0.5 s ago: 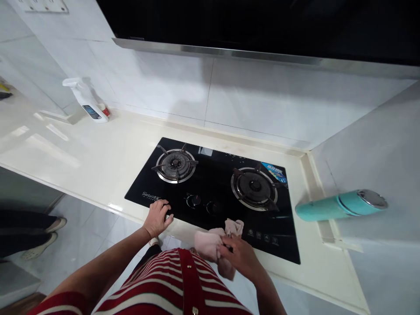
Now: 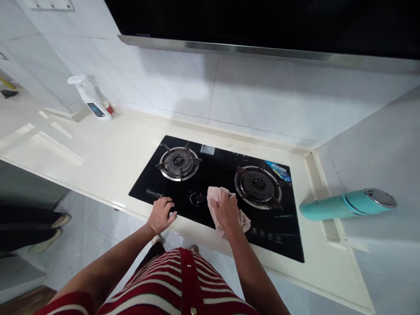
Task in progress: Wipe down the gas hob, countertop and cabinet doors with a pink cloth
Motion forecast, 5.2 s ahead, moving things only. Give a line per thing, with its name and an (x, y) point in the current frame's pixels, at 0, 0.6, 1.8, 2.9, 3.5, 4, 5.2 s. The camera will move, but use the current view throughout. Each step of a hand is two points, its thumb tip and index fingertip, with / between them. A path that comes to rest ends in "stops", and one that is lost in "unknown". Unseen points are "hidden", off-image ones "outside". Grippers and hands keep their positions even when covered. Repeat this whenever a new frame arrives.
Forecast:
pink cloth: (225, 208) (225, 221) (171, 214) (181, 237) (212, 191) (204, 196) hidden
left hand: (175, 211)/(174, 207) (175, 212)/(174, 207) (164, 206)/(169, 205) (138, 191)/(141, 189) stops
right hand: (211, 199)/(220, 195) (228, 215)/(229, 207) (166, 216)/(166, 214) (187, 225)/(191, 221) (211, 182)/(215, 177) (196, 203)/(209, 196) unknown

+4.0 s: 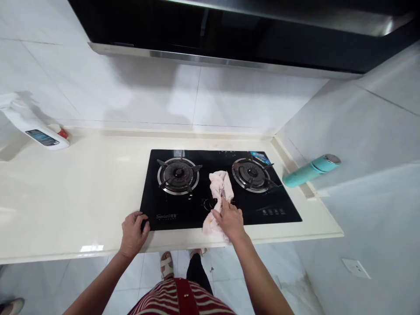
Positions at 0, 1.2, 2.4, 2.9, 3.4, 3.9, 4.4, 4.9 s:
pink cloth: (219, 200) hidden (223, 180) (223, 179) (225, 191) (226, 208) (178, 237) (195, 221)
left hand: (147, 221)/(147, 218) (147, 221)/(147, 218) (147, 221)/(147, 218) (147, 222)/(147, 218) (147, 222)/(148, 218) (147, 222)/(148, 219) (147, 222)/(148, 218) (163, 231)/(160, 216)

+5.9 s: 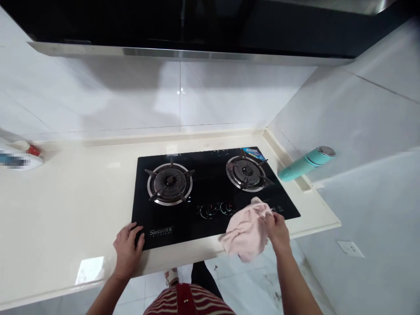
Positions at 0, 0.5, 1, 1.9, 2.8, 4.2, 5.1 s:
pink cloth: (247, 230) (236, 219) (233, 200) (214, 193) (191, 221) (266, 268) (168, 291)
right hand: (265, 216)/(266, 216) (230, 190)/(228, 186) (218, 177)/(218, 178) (221, 186)/(225, 187) (178, 234)/(185, 212) (265, 253)/(259, 232) (169, 308)/(161, 286)

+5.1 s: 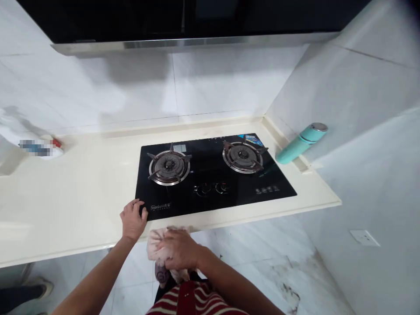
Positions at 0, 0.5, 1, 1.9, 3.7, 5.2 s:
pink cloth: (164, 251) (279, 204) (165, 239) (170, 243) (182, 205) (181, 198)
left hand: (144, 208)/(143, 204) (145, 208)/(144, 203) (141, 208)/(142, 204) (173, 243)/(164, 218) (193, 212)/(190, 199) (182, 196)/(187, 186)
right hand: (165, 264)/(158, 247) (277, 203)/(283, 199) (159, 239)/(157, 228) (161, 240)/(159, 223) (190, 233)/(183, 222) (183, 221)/(181, 209)

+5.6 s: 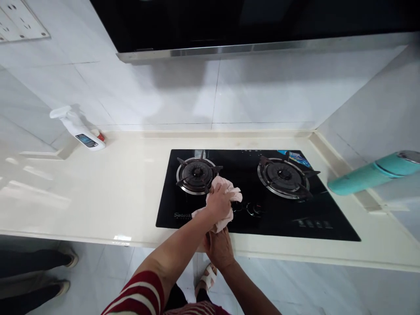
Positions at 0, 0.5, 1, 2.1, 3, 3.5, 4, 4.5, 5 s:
pink cloth: (221, 201) (205, 223) (167, 216) (106, 245) (240, 276) (233, 246) (224, 242) (194, 215) (145, 195)
left hand: (229, 202)/(235, 196) (213, 231)/(216, 225) (170, 214)/(172, 207) (117, 258)/(110, 240) (232, 272)/(241, 252) (164, 232)/(163, 217) (161, 230)/(164, 217) (152, 240)/(157, 227) (106, 230)/(114, 219)
right hand: (207, 237)/(204, 228) (234, 244)/(230, 256) (165, 239)/(167, 220) (123, 252)/(120, 252) (239, 265)/(254, 249) (220, 254)/(226, 240) (221, 256)/(221, 241) (179, 221)/(187, 208) (142, 199)/(149, 188)

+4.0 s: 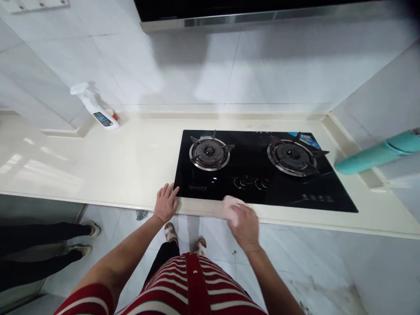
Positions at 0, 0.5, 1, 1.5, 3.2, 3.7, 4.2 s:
pink cloth: (233, 207) (206, 185) (160, 168) (165, 149) (170, 152) (108, 151) (96, 189)
left hand: (176, 198)/(179, 187) (168, 205)/(173, 194) (128, 196)/(134, 187) (128, 192)/(132, 185) (176, 158)/(177, 148) (110, 154)/(106, 147) (103, 196)/(99, 186)
right hand: (229, 218)/(230, 207) (192, 190)/(200, 180) (158, 172)/(163, 163) (162, 154)/(171, 146) (162, 195)/(167, 189) (160, 195)/(166, 189) (158, 194)/(164, 189)

